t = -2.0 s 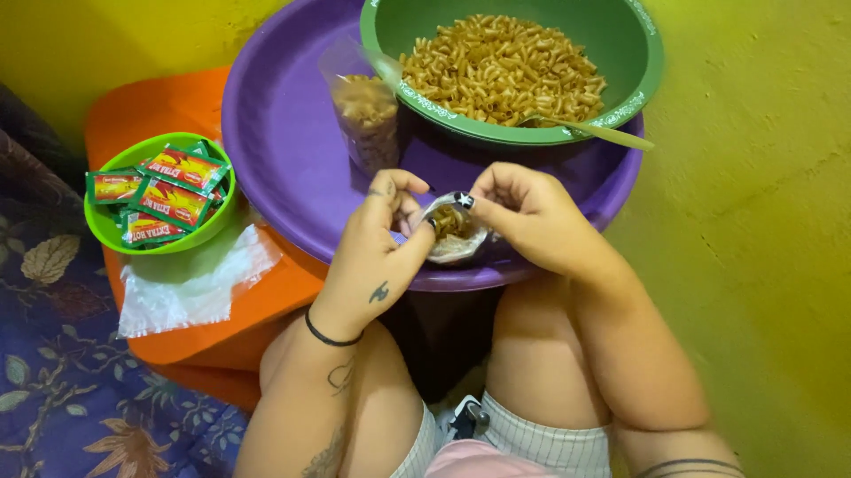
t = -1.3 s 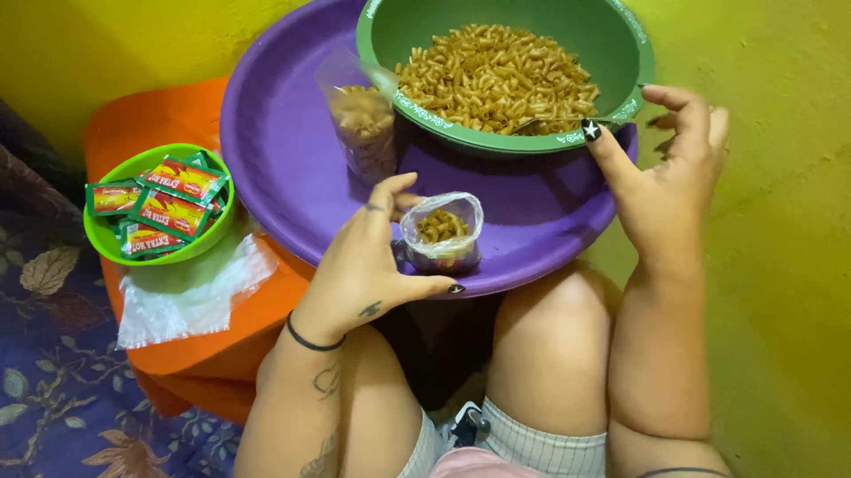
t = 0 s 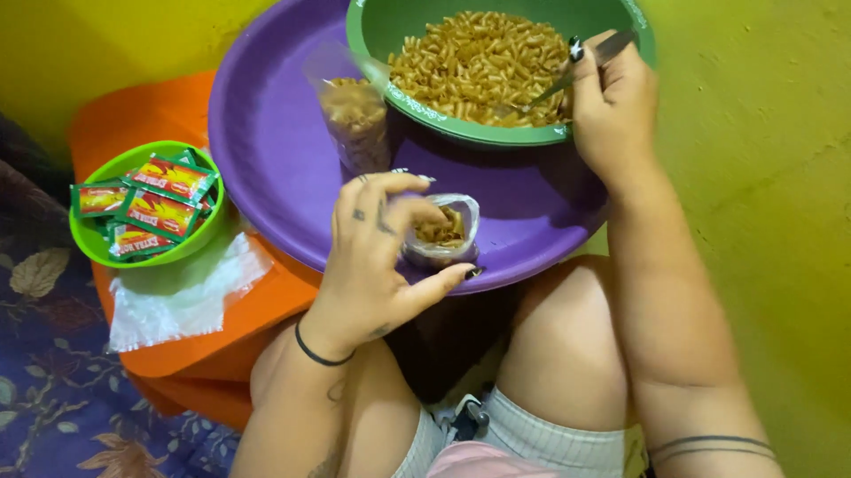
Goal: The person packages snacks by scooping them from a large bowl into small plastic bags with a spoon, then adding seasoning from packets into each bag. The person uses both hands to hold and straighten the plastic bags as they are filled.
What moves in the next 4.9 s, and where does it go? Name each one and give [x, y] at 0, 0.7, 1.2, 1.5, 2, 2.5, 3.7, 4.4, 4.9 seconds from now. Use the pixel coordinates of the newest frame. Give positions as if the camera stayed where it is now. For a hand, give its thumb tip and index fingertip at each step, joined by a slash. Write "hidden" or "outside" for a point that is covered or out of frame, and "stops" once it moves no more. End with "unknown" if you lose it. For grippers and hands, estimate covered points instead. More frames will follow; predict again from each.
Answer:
metal spoon: [561, 82] [582, 76] [580, 81] [575, 97] [548, 148] [481, 244] [493, 211] [522, 169] [557, 94]
left hand: [463, 268]/[438, 218] [452, 261]/[443, 193] [450, 278]/[407, 176] [449, 275]/[409, 175] [449, 273]/[412, 177] [452, 273]/[454, 191] [448, 268]/[434, 176] [453, 265]/[444, 187] [439, 254]/[441, 170]
right hand: [581, 56]/[574, 62] [626, 36]/[617, 47] [623, 38]/[618, 49] [618, 47]/[614, 52] [578, 103]/[583, 103] [485, 246]/[489, 235] [500, 227]/[504, 215] [533, 179]/[538, 184] [589, 73]/[583, 75]

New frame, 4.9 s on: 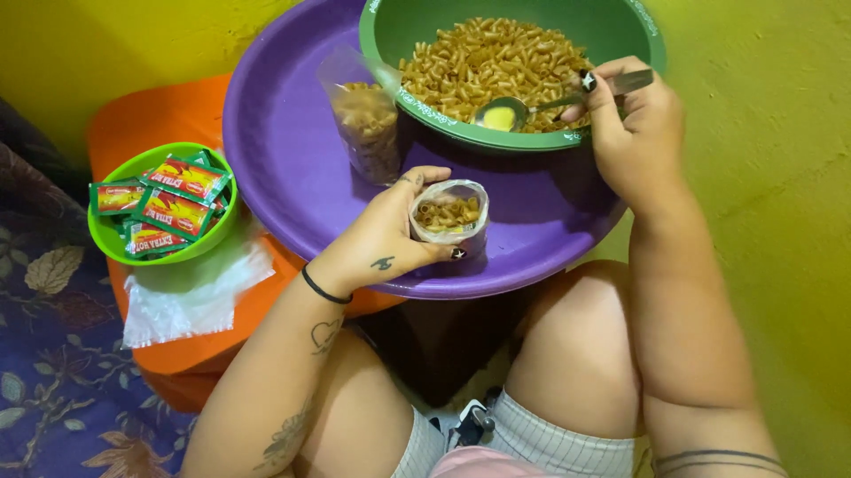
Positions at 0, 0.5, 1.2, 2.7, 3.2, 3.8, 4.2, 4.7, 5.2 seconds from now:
metal spoon: [561, 102] [570, 103] [577, 125] [497, 184] [525, 168] [501, 179] [496, 179] [511, 176] [565, 95]
left hand: [446, 257]/[449, 176] [445, 261]/[450, 183] [451, 263]/[445, 180] [437, 245]/[434, 157] [450, 244]/[411, 151] [430, 261]/[423, 151] [428, 239]/[427, 158] [443, 247]/[432, 163] [446, 264]/[438, 164]
right hand: [593, 83]/[587, 85] [596, 77]/[593, 82] [616, 117]/[618, 108] [512, 194]/[509, 183] [541, 175]/[546, 160] [520, 189]/[516, 174] [513, 193]/[510, 173] [523, 182]/[522, 171] [585, 81]/[586, 79]

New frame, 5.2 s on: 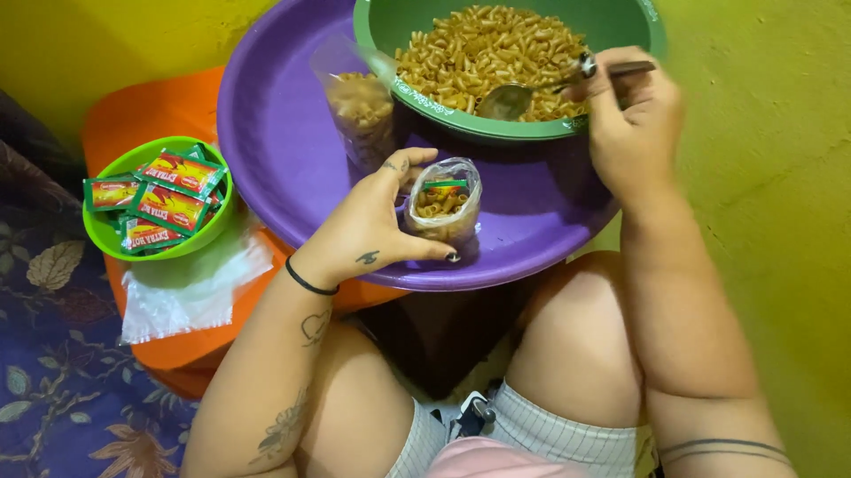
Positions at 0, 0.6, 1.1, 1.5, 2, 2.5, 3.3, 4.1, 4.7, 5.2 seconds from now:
metal spoon: [564, 84] [586, 88] [576, 98] [564, 124] [513, 182] [507, 175] [486, 182] [485, 174] [482, 196] [512, 163]
left hand: [445, 258]/[436, 157] [420, 244]/[427, 220] [442, 259]/[417, 157] [411, 200]/[413, 162] [433, 264]/[419, 154] [433, 241]/[433, 174] [431, 249]/[441, 184] [441, 244]/[440, 173] [441, 249]/[443, 171] [438, 255]/[431, 158]
right hand: [585, 69]/[586, 67] [621, 56]/[620, 61] [617, 63]/[616, 67] [595, 113]/[597, 108] [522, 187]/[523, 176] [517, 174]/[521, 171] [500, 187]/[498, 180] [496, 184]/[497, 177] [494, 203]/[491, 196] [527, 162]/[525, 156]

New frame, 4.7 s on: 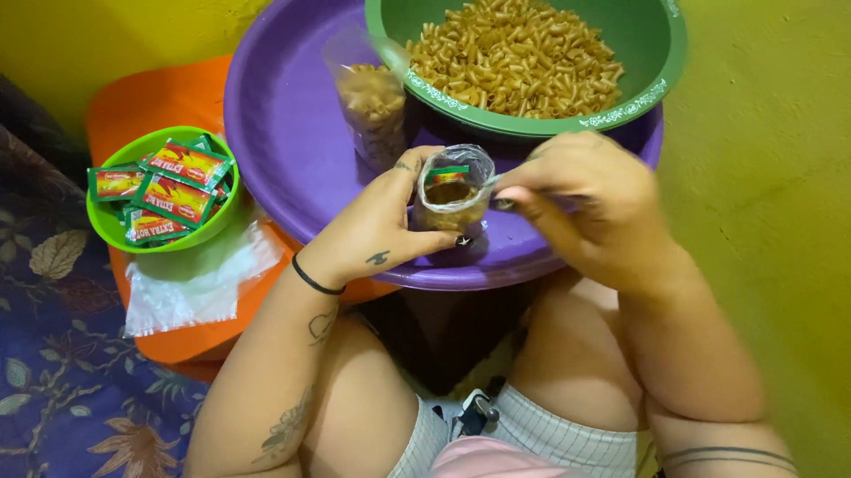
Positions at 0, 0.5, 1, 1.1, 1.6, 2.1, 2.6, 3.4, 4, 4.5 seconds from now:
metal spoon: [497, 187] [529, 154] [563, 80] [570, 82] [595, 80] [570, 83] [581, 83] [570, 88] [601, 74] [571, 115]
left hand: [452, 241]/[456, 161] [449, 247]/[443, 148] [447, 237]/[451, 156] [452, 234]/[452, 163] [448, 247]/[447, 156] [440, 235]/[451, 161] [448, 248]/[440, 149] [448, 248]/[439, 144] [449, 252]/[441, 149] [452, 249]/[448, 159]
right hand: [509, 194]/[507, 188] [545, 153]/[544, 147] [588, 71]/[576, 70] [596, 62]/[592, 60] [639, 50]/[629, 52] [597, 70]/[595, 65] [617, 53]/[612, 57] [593, 78]/[591, 68] [637, 43]/[634, 44] [604, 83]/[600, 84]

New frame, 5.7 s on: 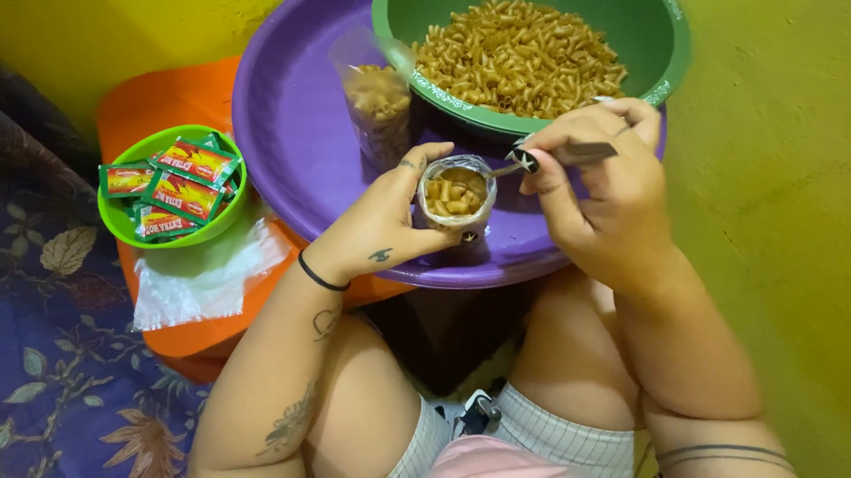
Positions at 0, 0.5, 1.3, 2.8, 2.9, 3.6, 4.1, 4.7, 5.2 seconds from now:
metal spoon: [516, 166] [477, 199] [592, 59] [569, 135] [584, 120] [582, 80] [602, 78] [579, 85] [597, 75]
left hand: [454, 237]/[450, 149] [451, 250]/[456, 153] [455, 257]/[451, 141] [455, 253]/[460, 163] [454, 254]/[456, 157] [453, 257]/[455, 153] [456, 258]/[458, 160] [443, 234]/[455, 150] [449, 247]/[449, 151]
right hand: [530, 161]/[531, 147] [485, 201]/[486, 199] [616, 61]/[613, 46] [588, 120]/[584, 124] [603, 110]/[600, 104] [608, 66]/[600, 76] [646, 45]/[642, 53] [607, 66]/[607, 64] [638, 44]/[636, 47]

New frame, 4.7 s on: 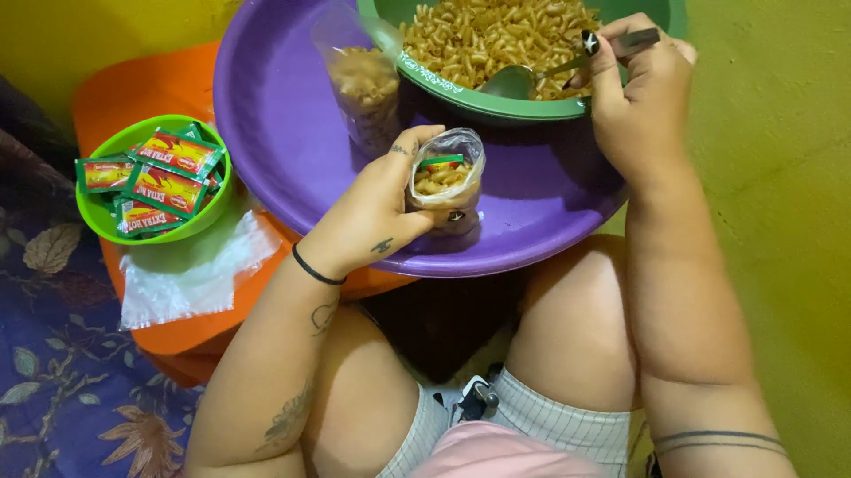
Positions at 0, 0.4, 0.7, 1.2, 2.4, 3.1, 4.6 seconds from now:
metal spoon: [569, 65] [586, 54] [566, 95] [561, 98] [583, 51] [593, 56] [584, 45]
left hand: [434, 220]/[444, 133] [440, 234]/[438, 135] [446, 233]/[452, 149] [444, 222]/[448, 136] [457, 232]/[450, 118] [465, 230]/[451, 129] [459, 214]/[455, 124]
right hand: [597, 45]/[596, 43] [628, 20]/[625, 24] [606, 62]/[603, 65] [589, 83]/[589, 71] [611, 40]/[597, 41] [654, 22]/[635, 31] [614, 35]/[610, 42]

